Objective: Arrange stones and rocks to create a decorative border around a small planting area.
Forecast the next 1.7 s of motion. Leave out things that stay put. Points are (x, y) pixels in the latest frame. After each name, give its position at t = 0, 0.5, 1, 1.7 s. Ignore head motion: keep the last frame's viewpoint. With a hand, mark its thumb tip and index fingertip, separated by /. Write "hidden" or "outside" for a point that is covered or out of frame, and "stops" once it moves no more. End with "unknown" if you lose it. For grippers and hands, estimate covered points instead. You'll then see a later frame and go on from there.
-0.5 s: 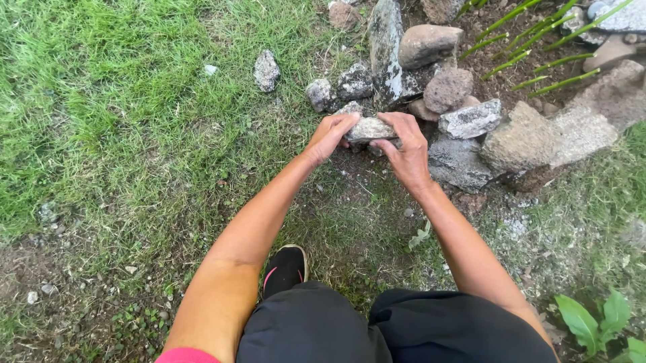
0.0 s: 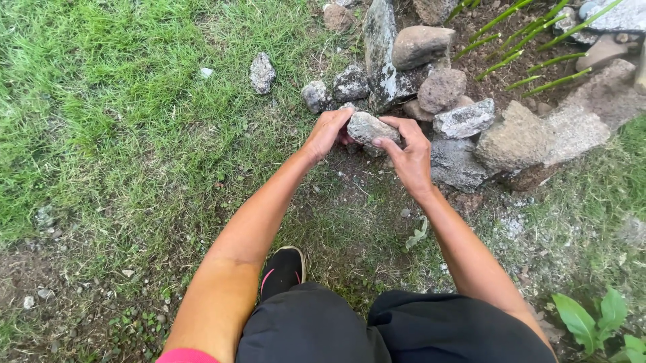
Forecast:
pale gray oblong stone: (371, 130) (419, 100) (424, 91) (438, 73)
left hand: (349, 105)/(361, 123) (394, 75)/(382, 47) (415, 91)/(411, 69) (432, 87)/(412, 52)
right hand: (375, 141)/(381, 120) (422, 115)/(436, 90) (429, 107)/(443, 84) (449, 85)/(458, 56)

